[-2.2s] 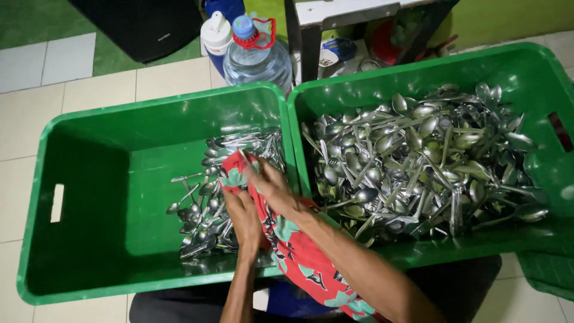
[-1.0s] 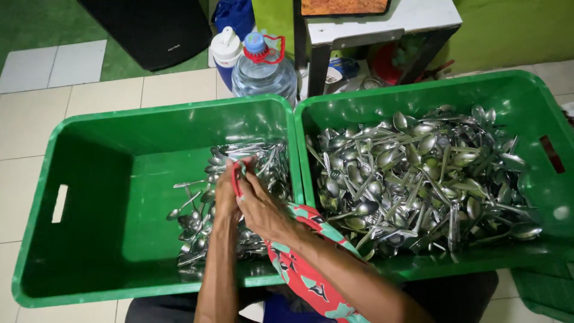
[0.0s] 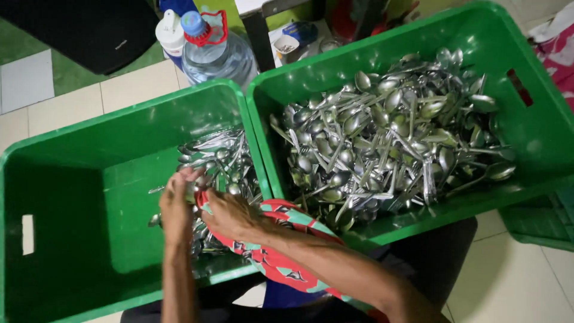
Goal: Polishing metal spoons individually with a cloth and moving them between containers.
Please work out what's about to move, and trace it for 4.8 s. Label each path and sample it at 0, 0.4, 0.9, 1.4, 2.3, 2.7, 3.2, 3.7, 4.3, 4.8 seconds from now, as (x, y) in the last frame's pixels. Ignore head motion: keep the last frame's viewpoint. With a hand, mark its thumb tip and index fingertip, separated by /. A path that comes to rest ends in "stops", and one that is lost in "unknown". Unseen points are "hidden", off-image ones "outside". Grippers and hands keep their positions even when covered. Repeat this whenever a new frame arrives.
red and mint patterned cloth: (276, 256) (275, 260) (272, 256) (276, 271) (290, 265) (288, 265) (284, 265) (266, 235) (283, 252) (272, 251)
metal spoon: (199, 186) (184, 220) (174, 203) hidden hidden hidden hidden hidden hidden hidden
metal spoon: hidden hidden hidden hidden hidden hidden (202, 190) (180, 186) (159, 204) (165, 222)
left hand: (178, 174)/(189, 169) (98, 187)/(121, 189) (143, 184)/(164, 190) (242, 152)/(240, 129) (220, 186)/(219, 189) (234, 193)/(235, 199) (211, 195)/(204, 195) (168, 183)/(178, 186) (145, 195)/(161, 202) (117, 217)/(134, 220)
right hand: (201, 216)/(209, 203) (201, 235)/(204, 234) (191, 226)/(209, 231) (202, 256)/(213, 245) (231, 248)/(233, 243) (235, 251)/(239, 247) (229, 249)/(233, 244) (239, 152)/(241, 150) (224, 192)/(218, 178) (216, 196)/(225, 186)

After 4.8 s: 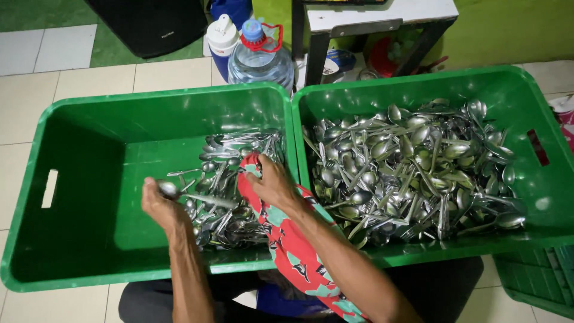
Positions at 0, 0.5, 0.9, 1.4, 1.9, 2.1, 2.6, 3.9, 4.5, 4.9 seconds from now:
red and mint patterned cloth: (290, 244) (289, 254) (290, 252) (295, 244) (294, 251) (294, 249) (292, 243) (298, 252) (296, 244) (295, 250)
metal spoon: (190, 196) (223, 182) (213, 184) (253, 143) (232, 155) (234, 157) (223, 166) (242, 181) (245, 186) (231, 188)
left hand: (147, 180)/(162, 186) (210, 164)/(215, 180) (191, 167)/(198, 179) (273, 203)/(265, 204) (250, 159)/(259, 164) (243, 157)/(257, 150) (222, 175)/(234, 170) (238, 190)/(250, 191) (239, 195)/(249, 200) (230, 210)/(236, 206)
right hand: (246, 180)/(255, 173) (228, 193)/(236, 200) (227, 200)/(237, 204) (262, 153)/(263, 167) (251, 171)/(253, 177) (250, 176)/(250, 178) (267, 159)/(261, 151) (240, 176)/(241, 174) (267, 145)/(263, 141) (245, 170)/(241, 163)

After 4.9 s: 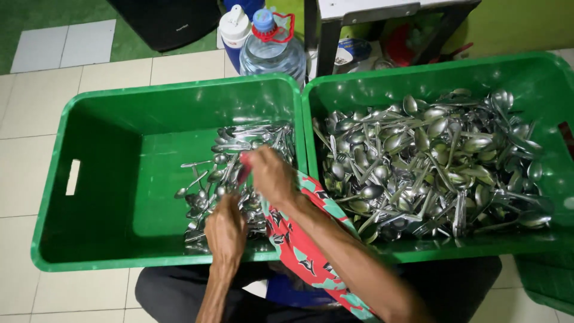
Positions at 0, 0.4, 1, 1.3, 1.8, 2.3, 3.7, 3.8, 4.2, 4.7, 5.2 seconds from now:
metal spoon: (237, 184) (235, 169) (254, 182) (261, 207) (232, 188) (244, 171) (232, 173) (231, 174) (236, 160) (237, 166) (253, 176)
left hand: (236, 206)/(242, 202) (237, 186)/(246, 185) (254, 193)/(260, 186) (231, 154)/(256, 153) (197, 156)/(216, 148) (233, 136)/(257, 141) (205, 148)/(216, 154) (202, 153)/(211, 157) (234, 139)/(247, 147) (239, 168)/(250, 161) (250, 185)/(264, 185)
right hand: (251, 166)/(247, 159) (248, 177)/(247, 177) (250, 165)/(252, 169) (232, 181)/(237, 190) (240, 199)/(251, 208) (242, 171)/(237, 160) (241, 188)/(236, 175) (241, 191)/(238, 184) (251, 187)/(251, 182) (272, 162)/(269, 150) (280, 144)/(279, 134)

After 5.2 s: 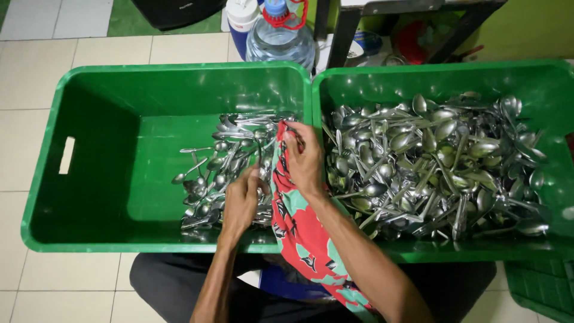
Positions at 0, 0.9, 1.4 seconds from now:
red and mint patterned cloth: (303, 235) (300, 242) (301, 248)
metal spoon: (258, 166) (276, 180) (234, 169)
left hand: (255, 174)/(268, 176) (264, 175)/(259, 176) (212, 143)/(228, 152)
right hand: (289, 135)/(288, 124) (267, 156)/(268, 164) (247, 182)/(248, 191)

